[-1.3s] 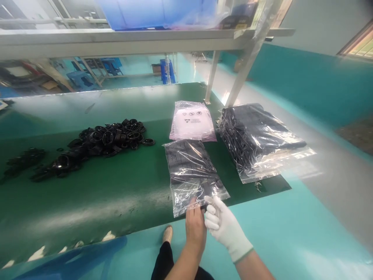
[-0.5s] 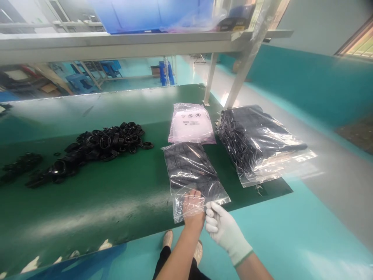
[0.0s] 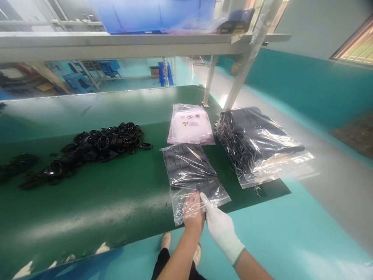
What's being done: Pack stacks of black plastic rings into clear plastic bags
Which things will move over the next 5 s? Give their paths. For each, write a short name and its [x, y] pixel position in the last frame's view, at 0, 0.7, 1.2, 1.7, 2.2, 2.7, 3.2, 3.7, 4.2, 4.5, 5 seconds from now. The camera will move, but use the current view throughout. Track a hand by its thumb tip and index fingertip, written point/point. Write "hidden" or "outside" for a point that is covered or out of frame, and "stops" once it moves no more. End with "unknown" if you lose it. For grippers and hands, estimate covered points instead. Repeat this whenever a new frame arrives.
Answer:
clear zip bag of black rings: [192, 180] [192, 183] [185, 185] stops
stack of black plastic rings: [146, 146] [146, 146] [146, 146] [146, 146] [141, 151] [102, 185] [94, 202] [101, 201] [100, 200] [101, 200] [104, 201]
left hand: [200, 204]/[200, 194] [194, 217]/[193, 205] [154, 263]/[160, 258] [23, 222]/[30, 217] [30, 193]/[37, 190] [80, 170]/[87, 168] [77, 211]/[96, 191] [91, 215]/[99, 192] [94, 215]/[101, 191] [96, 215]/[103, 191] [79, 193]/[81, 192]
right hand: [212, 216]/[203, 197] [207, 222]/[199, 203] [211, 249]/[205, 236] [125, 206]/[131, 197] [143, 155]/[142, 146] [105, 188]/[105, 179] [90, 198]/[101, 193] [102, 197]/[113, 191] [102, 197]/[107, 193] [102, 200]/[112, 191] [101, 200]/[113, 191]

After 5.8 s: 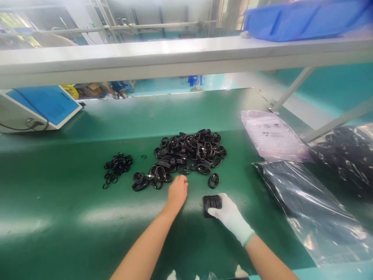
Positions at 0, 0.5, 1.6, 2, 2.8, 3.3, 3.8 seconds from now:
left hand: [189, 185]/[192, 186] [193, 204]/[195, 204] [202, 168]/[200, 165] [189, 187]/[195, 186] [197, 225]/[198, 199] [198, 223]/[200, 197] [201, 226]/[199, 198]

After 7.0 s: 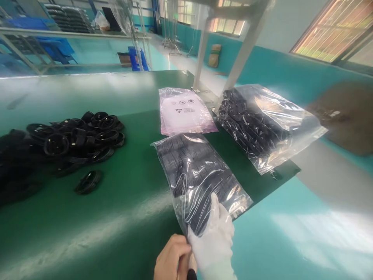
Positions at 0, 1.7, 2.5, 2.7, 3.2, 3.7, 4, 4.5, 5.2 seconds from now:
clear zip bag of black rings: [198, 177] [191, 178] [194, 170] [195, 170] [195, 170] [195, 168] [196, 172] [195, 172] [193, 175]
stack of black plastic rings: [199, 218] [193, 209] hidden hidden hidden hidden hidden hidden hidden
left hand: [187, 244]/[189, 255] [186, 238]/[186, 234] [196, 210]/[198, 190] [197, 214]/[197, 193] [199, 215]/[192, 193] [192, 211]/[193, 186] [182, 230]/[173, 210] [173, 237]/[179, 243] [167, 248]/[174, 253]
right hand: [196, 223]/[216, 194] [217, 221]/[209, 207] [224, 220]/[206, 193] [223, 219]/[208, 194] [211, 213]/[206, 194] [210, 204]/[200, 188] [217, 218]/[205, 203] [198, 234]/[183, 225] [190, 235]/[176, 223]

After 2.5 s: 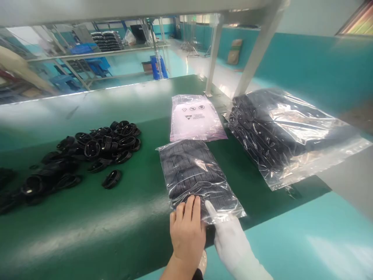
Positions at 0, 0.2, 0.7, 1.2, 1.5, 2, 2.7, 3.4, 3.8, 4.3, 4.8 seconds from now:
left hand: [197, 217]/[200, 199] [197, 221]/[198, 201] [198, 222]/[193, 201] [193, 217]/[195, 194] [181, 234]/[175, 213] [174, 237]/[179, 244] [168, 247]/[173, 252] [176, 200]/[170, 203] unknown
right hand: [225, 232]/[208, 203] [224, 231]/[210, 203] [211, 223]/[207, 203] [211, 214]/[203, 196] [216, 229]/[206, 212] [197, 240]/[184, 229] [190, 239]/[178, 225] [190, 240]/[179, 215] [190, 241]/[179, 220] [187, 240]/[179, 212] [188, 245]/[177, 216]

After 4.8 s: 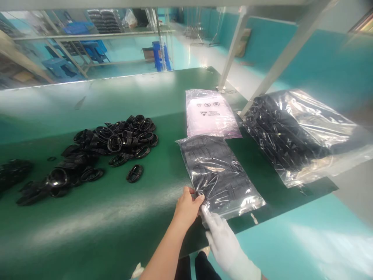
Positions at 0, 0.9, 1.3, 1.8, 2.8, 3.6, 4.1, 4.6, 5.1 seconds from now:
left hand: [200, 195]/[195, 195] [200, 192]/[209, 187] [199, 192]/[207, 186] [194, 202]/[194, 207] [204, 217]/[202, 227] [229, 204]/[225, 182] [228, 200]/[224, 184] [227, 202]/[224, 185] [199, 214]/[197, 221]
right hand: [213, 231]/[202, 206] [215, 212]/[216, 197] [215, 210]/[218, 195] [225, 217]/[222, 208] [266, 196]/[264, 192] [231, 188]/[223, 178] [233, 188]/[224, 178] [231, 195]/[224, 179] [266, 180]/[261, 174]

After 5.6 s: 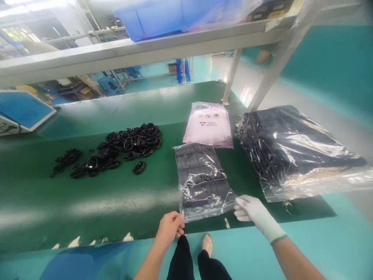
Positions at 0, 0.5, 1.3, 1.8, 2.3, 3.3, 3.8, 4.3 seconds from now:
left hand: [186, 213]/[183, 222] [184, 213]/[181, 221] [233, 179]/[235, 186] [247, 200]/[245, 199] [244, 200]/[244, 200] [245, 202]/[245, 201] [247, 199]/[247, 199] [249, 198]/[248, 197]

